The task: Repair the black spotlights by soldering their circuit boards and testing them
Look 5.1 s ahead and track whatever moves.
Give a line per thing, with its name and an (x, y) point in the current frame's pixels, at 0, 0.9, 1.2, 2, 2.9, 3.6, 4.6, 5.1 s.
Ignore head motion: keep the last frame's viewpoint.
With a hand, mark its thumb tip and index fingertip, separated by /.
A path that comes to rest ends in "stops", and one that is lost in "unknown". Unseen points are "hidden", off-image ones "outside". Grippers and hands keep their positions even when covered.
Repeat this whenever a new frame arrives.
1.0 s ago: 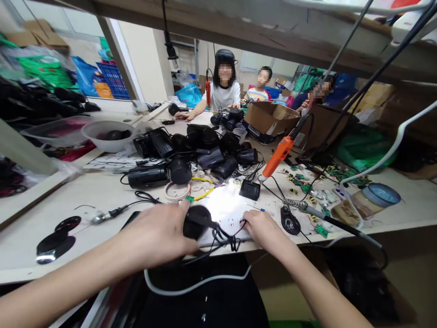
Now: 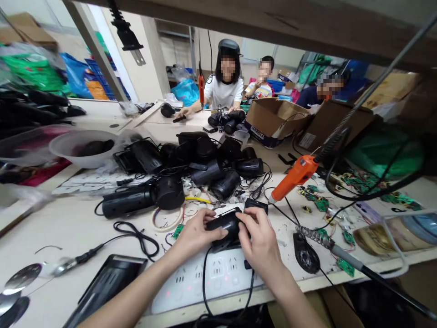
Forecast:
black spotlight with cord: (225, 228) (229, 223) (229, 226) (224, 226) (226, 228) (221, 231) (219, 233) (216, 236)
orange electric screwdriver: (295, 177) (289, 187) (285, 204) (253, 206) (245, 182) (217, 182) (236, 227) (231, 233)
left hand: (225, 231)/(217, 217) (227, 229)/(224, 213) (228, 234)/(226, 214) (228, 236)/(225, 214) (227, 241)/(217, 217) (226, 242)/(218, 221) (221, 252)/(222, 218) (225, 254)/(225, 225)
right hand: (244, 224)/(234, 214) (283, 195)/(278, 172) (318, 211)/(259, 186) (274, 213)/(235, 208) (265, 184)/(231, 184) (241, 185)/(208, 185) (272, 240)/(216, 228) (261, 240)/(214, 238)

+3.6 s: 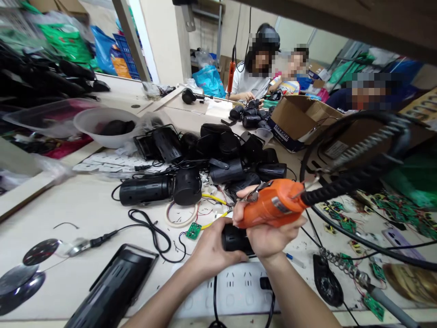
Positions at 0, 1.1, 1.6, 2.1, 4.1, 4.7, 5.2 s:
black spotlight with cord: (237, 239) (236, 242) (233, 245) (232, 230) hidden hidden hidden
orange electric screwdriver: (272, 205) (314, 290) (282, 276) (332, 199) (360, 217) stops
left hand: (243, 254)/(235, 227) (238, 265)/(240, 226) (241, 268)/(244, 235) (231, 253)/(215, 214) unknown
right hand: (302, 213)/(243, 197) (370, 322)/(254, 256) (320, 292)/(244, 260) (342, 196)/(315, 195) unknown

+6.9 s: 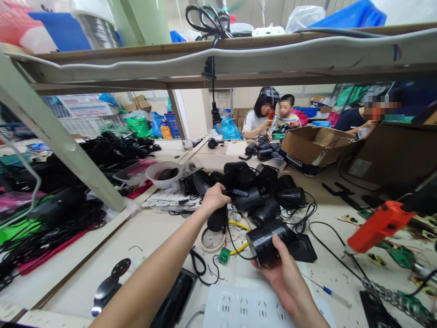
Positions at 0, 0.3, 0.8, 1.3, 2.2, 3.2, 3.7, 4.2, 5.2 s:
black spotlight with cord: (269, 242) (268, 246) (265, 256) (270, 257) (278, 265) (279, 266) (281, 267) stops
orange electric screwdriver: (379, 227) (379, 227) (379, 227) (379, 227) (334, 230) (356, 247) (337, 262) (322, 259) (350, 231)
left hand: (233, 192)/(227, 191) (225, 200)/(219, 187) (217, 229)/(213, 225) (266, 281)/(264, 245) (282, 284)/(277, 251) (287, 290)/(281, 251) (286, 277)/(282, 255) (285, 276)/(281, 258) (288, 281)/(279, 256)
right hand: (272, 234)/(266, 237) (271, 236)/(265, 240) (273, 260)/(267, 249) (281, 280)/(280, 268) (364, 231)/(310, 212) (390, 248)/(317, 229) (357, 269)/(301, 238) (346, 275)/(294, 245) (378, 252)/(311, 218)

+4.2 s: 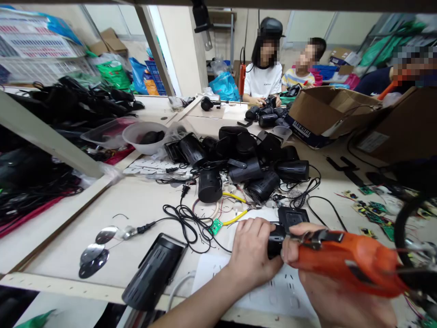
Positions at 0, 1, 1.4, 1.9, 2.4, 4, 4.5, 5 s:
black spotlight with cord: (274, 241) (275, 241) (275, 241) (277, 242) (256, 243) (258, 238) (255, 239) (263, 234)
orange electric screwdriver: (345, 261) (405, 230) (323, 201) (365, 207) (294, 204) (313, 284) (314, 254) (377, 195)
left hand: (277, 249)/(275, 233) (279, 253)/(273, 232) (278, 252)/(272, 225) (281, 256)/(276, 226) (254, 258)/(249, 220) (252, 249)/(253, 228) (256, 251)/(253, 230) (251, 256)/(247, 223)
right hand: (391, 297)/(303, 235) outside/(338, 207) (355, 214)/(307, 195) (404, 225)/(318, 192) (330, 212)/(264, 192) (290, 273)/(264, 244) (376, 272)/(295, 232) (379, 210)/(391, 198)

